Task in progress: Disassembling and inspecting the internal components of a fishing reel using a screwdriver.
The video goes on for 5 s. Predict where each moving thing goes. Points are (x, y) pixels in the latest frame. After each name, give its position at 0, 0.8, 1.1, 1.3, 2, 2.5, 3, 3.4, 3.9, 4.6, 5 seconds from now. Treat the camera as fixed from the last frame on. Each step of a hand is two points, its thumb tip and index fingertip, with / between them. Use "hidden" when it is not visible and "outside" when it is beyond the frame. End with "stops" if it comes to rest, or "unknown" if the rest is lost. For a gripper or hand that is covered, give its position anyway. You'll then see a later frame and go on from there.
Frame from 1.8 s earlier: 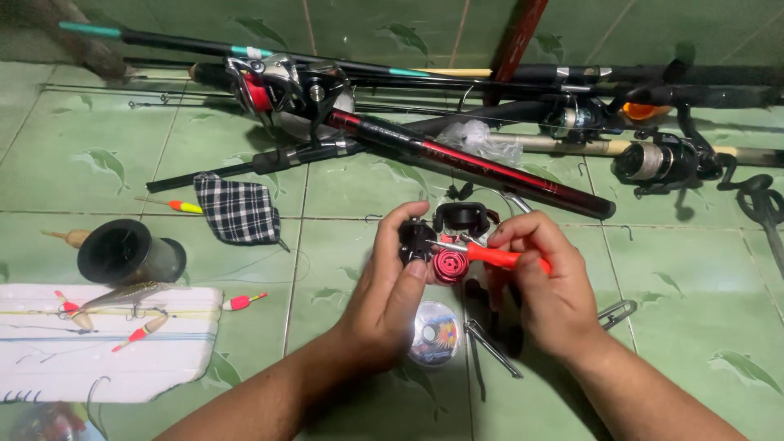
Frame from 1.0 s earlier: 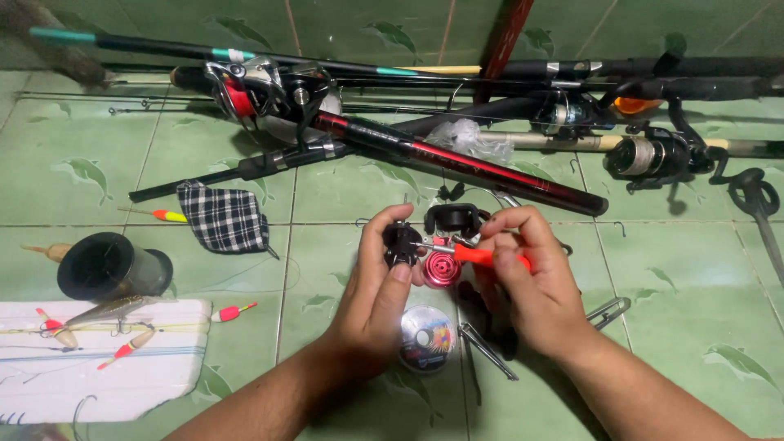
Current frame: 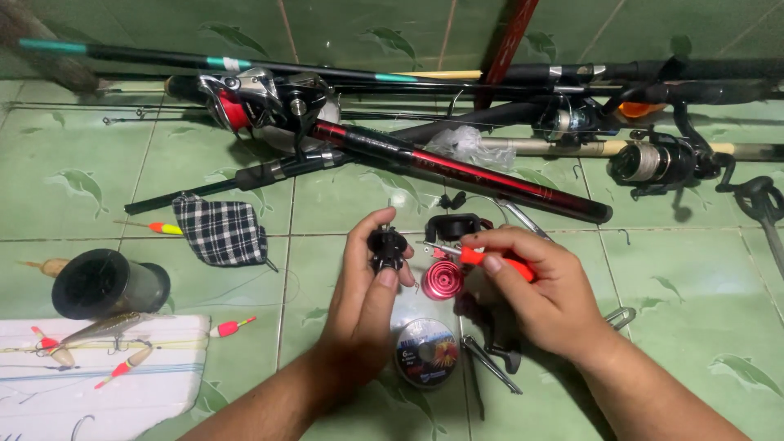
orange-handled screwdriver: (480, 258) (492, 236) (478, 270) (445, 297) (455, 305) (471, 311) (435, 308) (490, 318) (478, 307) (462, 298) (456, 301)
black fishing reel body: (387, 247) (378, 246) (393, 250) (391, 253) (405, 261) (408, 263) (408, 267) (415, 281) (405, 272) (392, 262) (390, 262)
left hand: (388, 280)/(393, 213) (366, 258)/(384, 203) (367, 238)/(403, 208) (354, 234)/(407, 209) (380, 249)/(419, 226) (406, 297)/(415, 233) (396, 275)/(419, 236) (405, 299)/(420, 250) (386, 274)/(407, 238) (380, 272)/(394, 231) (368, 259)/(390, 229)
right hand: (493, 265)/(470, 246) (500, 246)/(490, 231) (473, 285)/(466, 259) (450, 301)/(436, 282) (447, 313)/(454, 303) (450, 311)/(446, 302) (441, 321)/(440, 309) (498, 318)/(463, 305) (458, 315)/(473, 304) (467, 301)/(478, 317) (475, 309)/(467, 289)

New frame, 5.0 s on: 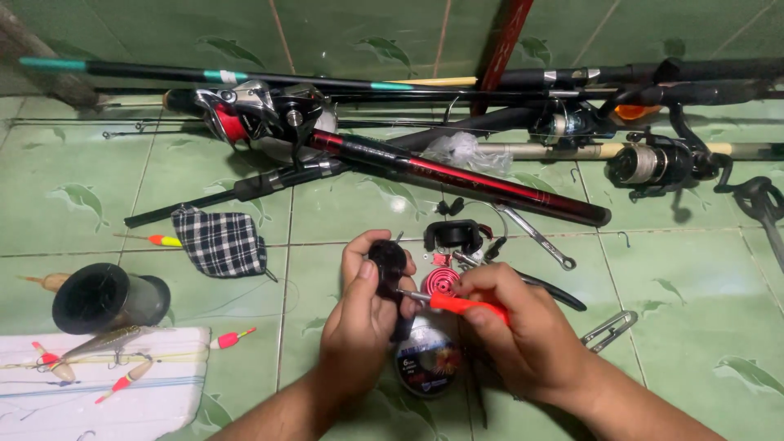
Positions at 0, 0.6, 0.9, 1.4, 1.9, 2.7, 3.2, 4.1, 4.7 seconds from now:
orange-handled screwdriver: (454, 304) (454, 293) (452, 290) (441, 292) (440, 298) (437, 303) (447, 300) hidden hidden
black fishing reel body: (387, 267) (387, 266) (389, 265) (391, 267) (397, 270) (408, 272) (404, 269) (391, 261) (396, 271)
thin metal reel shaft: (399, 236) hidden hidden hidden hidden hidden hidden (418, 241) hidden
left hand: (366, 265)/(387, 233) (365, 263)/(388, 234) (368, 262)/(391, 233) (372, 265)/(394, 235) (380, 269)/(402, 237) (405, 294)/(411, 243) (400, 287)/(408, 240) (358, 243)/(402, 225) (355, 239)/(427, 234)
right hand: (473, 312)/(465, 292) (468, 311)/(468, 278) (459, 308)/(447, 281) (451, 301)/(441, 290) (447, 307)/(438, 297) (441, 308)/(440, 298) (431, 315)/(431, 310) (479, 265)/(475, 259) (484, 262)/(481, 247)

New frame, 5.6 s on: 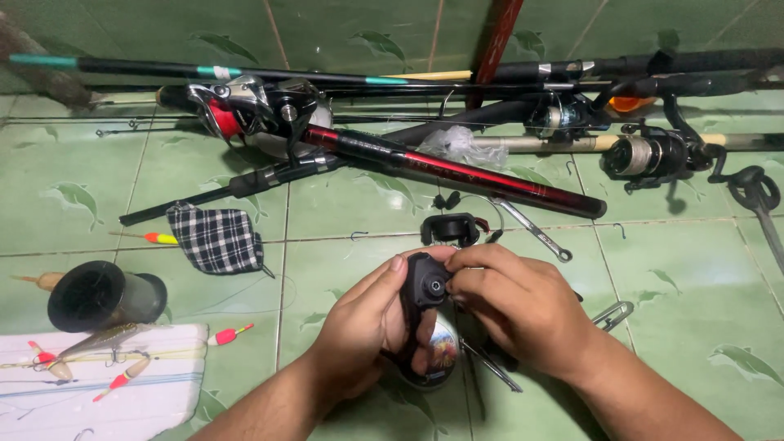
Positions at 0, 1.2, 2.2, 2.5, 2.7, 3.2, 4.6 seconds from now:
black fishing reel body: (420, 292) (415, 267) (382, 246) (379, 245) (385, 249) (396, 258) (411, 251)
black reel side cover: (429, 283) (488, 222) stops
silver drive gear: hidden (424, 269) (470, 236) (454, 254) (450, 254) hidden hidden
thin metal reel shaft: hidden (453, 284) (418, 254) (417, 251) (425, 258) (435, 266) (448, 263)
left hand: (399, 258)/(456, 253) (418, 287)/(436, 237) (359, 243)/(391, 213) (347, 239)/(387, 211) (354, 242)/(394, 215) (364, 248)/(407, 225) (391, 259)/(382, 243)
right hand: (464, 302)/(456, 286) (453, 298)/(458, 252) (478, 251)/(479, 232) (464, 271)/(458, 243) (462, 272)/(455, 246) (452, 282)/(453, 270) (461, 272)/(461, 272)

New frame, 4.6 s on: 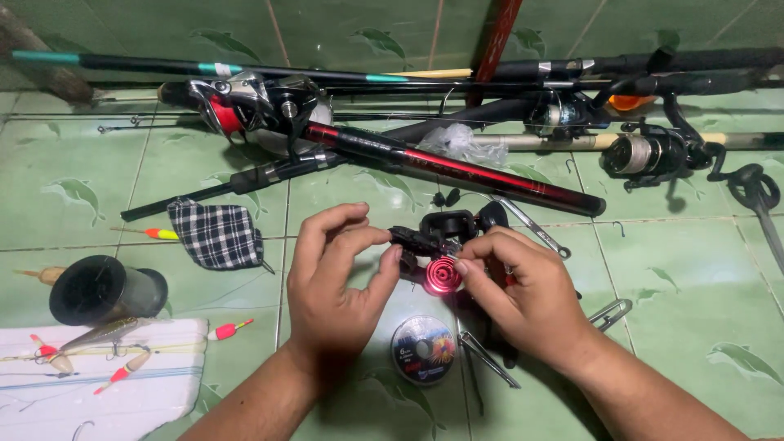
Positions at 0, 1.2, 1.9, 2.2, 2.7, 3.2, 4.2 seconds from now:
orange-handled screwdriver: hidden (515, 275) (514, 268) (534, 261) (532, 264) (521, 264) hidden
black fishing reel body: (414, 245) (414, 248) (418, 240) (432, 229) (431, 234) (410, 242) (376, 246)
thin metal reel shaft: (451, 257) (451, 255) (451, 245) (470, 236) (470, 242) (454, 246) (457, 243)
left hand: (394, 253)/(385, 237) (391, 254)/(387, 242) (388, 252)/(386, 243) (384, 250)/(384, 247) (378, 228)/(384, 219) (385, 232)/(406, 218) (363, 238)/(368, 224)
right hand: (463, 267)/(463, 268) (469, 267)/(466, 268) (470, 258)/(466, 260) (489, 243)/(480, 247) (483, 247)/(478, 251) (471, 256)/(465, 257) (497, 257)/(502, 253)

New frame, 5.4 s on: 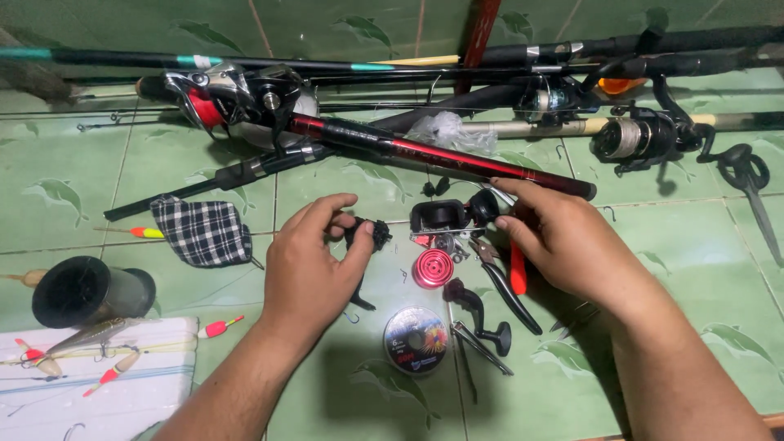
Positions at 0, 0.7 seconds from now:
left hand: (363, 232)/(353, 203) (346, 215)/(335, 183)
right hand: (508, 226)/(493, 183) (561, 176)/(560, 165)

